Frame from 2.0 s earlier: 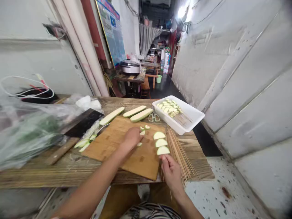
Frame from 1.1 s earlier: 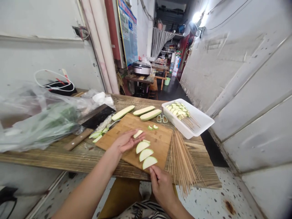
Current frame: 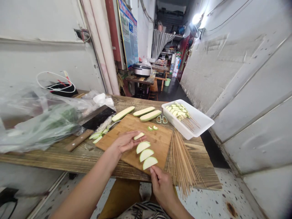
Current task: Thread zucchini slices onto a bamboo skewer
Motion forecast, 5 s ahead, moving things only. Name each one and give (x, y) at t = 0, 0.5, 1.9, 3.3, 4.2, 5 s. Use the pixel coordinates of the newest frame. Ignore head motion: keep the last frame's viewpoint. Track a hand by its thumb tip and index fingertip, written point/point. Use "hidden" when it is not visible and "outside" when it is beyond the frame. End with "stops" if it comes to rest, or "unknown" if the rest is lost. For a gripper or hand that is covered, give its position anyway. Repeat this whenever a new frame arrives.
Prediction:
left hand: (139, 134)/(142, 132) (141, 134)/(143, 132) (136, 134)/(142, 129) (139, 136)/(143, 135) (139, 136)/(143, 135) (140, 140)/(151, 144)
right hand: (152, 170)/(147, 174) (153, 168)/(147, 173) (151, 170)/(146, 178) (150, 174)/(143, 179) (149, 171)/(144, 178) (148, 165)/(143, 170)

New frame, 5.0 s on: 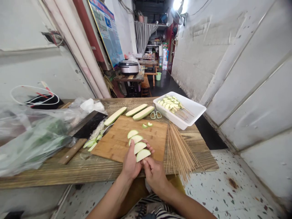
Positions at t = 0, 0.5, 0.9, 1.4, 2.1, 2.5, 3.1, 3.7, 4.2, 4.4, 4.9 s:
bamboo skewer with zucchini slices: (140, 148) (141, 147) (140, 151) (152, 148) (141, 144) (133, 152) (136, 154) (135, 153) (138, 157) (135, 160) (135, 162)
half-moon zucchini slice: (132, 134) (134, 133) (133, 136) (145, 134) (132, 129) (122, 136) (124, 136) (124, 136) (126, 135) (120, 138) (120, 139)
left hand: (134, 139)/(146, 141) (124, 138)/(142, 136) (131, 135)/(141, 135) (133, 141)/(135, 132) (134, 144)/(138, 137) (140, 150)/(138, 139) (143, 153)/(147, 144) (129, 145)/(140, 140) (127, 146)/(144, 141) (113, 141)/(134, 136) (118, 143)/(136, 144)
right hand: (145, 161)/(141, 167) (146, 161)/(143, 168) (145, 164)/(143, 171) (156, 157)/(155, 164) (147, 157)/(144, 162) (145, 171)/(140, 175) (146, 176)/(140, 185) (146, 178)/(142, 185) (146, 177)/(143, 187) (145, 180)/(142, 188) (145, 179)/(144, 190)

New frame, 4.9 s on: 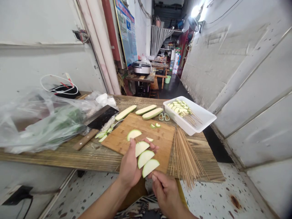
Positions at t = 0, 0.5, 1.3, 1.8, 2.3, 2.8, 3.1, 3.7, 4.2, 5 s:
bamboo skewer with zucchini slices: (146, 158) (142, 161) (144, 160) (145, 159) (148, 156) (148, 155) (148, 156) (148, 158) (149, 164) (178, 148)
half-moon zucchini slice: (134, 134) (129, 138) (134, 142) (139, 139) (140, 138) (139, 138) (138, 139) (138, 140) (105, 134) hidden
left hand: (133, 138)/(148, 142) (118, 129)/(134, 130) (125, 133)/(140, 132) (138, 139)/(138, 134) (137, 141)/(136, 135) (133, 138)/(139, 134) (135, 139)/(138, 136) (134, 142)/(134, 138) (109, 138)/(109, 137) (157, 127)/(157, 123)
right hand: (152, 177)/(150, 187) (151, 179)/(149, 189) (152, 179)/(148, 186) (156, 175)/(154, 184) (156, 173)/(153, 181) (155, 171)/(150, 177) (154, 171)/(151, 178) (157, 172)/(154, 181) (159, 175)/(157, 186) (183, 160)/(178, 166)

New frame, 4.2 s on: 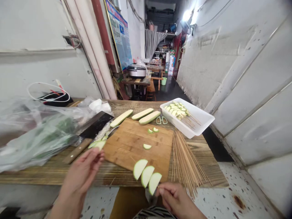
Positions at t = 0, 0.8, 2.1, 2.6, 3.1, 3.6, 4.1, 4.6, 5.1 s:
bamboo skewer with zucchini slices: (147, 176) (178, 154) (170, 160) (169, 161) (158, 166) (154, 169) stops
small half-moon zucchini slice: (147, 147) (147, 147) (147, 147) (144, 141) (140, 140) (140, 143) (142, 142) stops
small green zucchini scrap: (150, 131) (152, 130) hidden (116, 143) stops
left hand: (102, 149)/(102, 147) (155, 132)/(155, 127) (138, 142)/(139, 136) (144, 143)/(145, 137) (137, 138)/(142, 139) (138, 141)/(141, 140) (139, 143)/(141, 142) stops
right hand: (159, 188)/(156, 200) (184, 168)/(179, 174) (176, 176)/(172, 180) (176, 176)/(172, 182) (167, 184)/(163, 191) (163, 188)/(158, 195) stops

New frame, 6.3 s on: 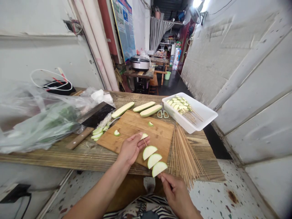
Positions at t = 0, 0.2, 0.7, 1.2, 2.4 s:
small half-moon zucchini slice: (144, 136) (145, 136) (146, 138) (147, 138) (150, 141)
left hand: (142, 134)/(144, 134) (143, 135)/(145, 135) (145, 136)/(146, 136) (146, 137)/(147, 137) (149, 138)/(152, 140)

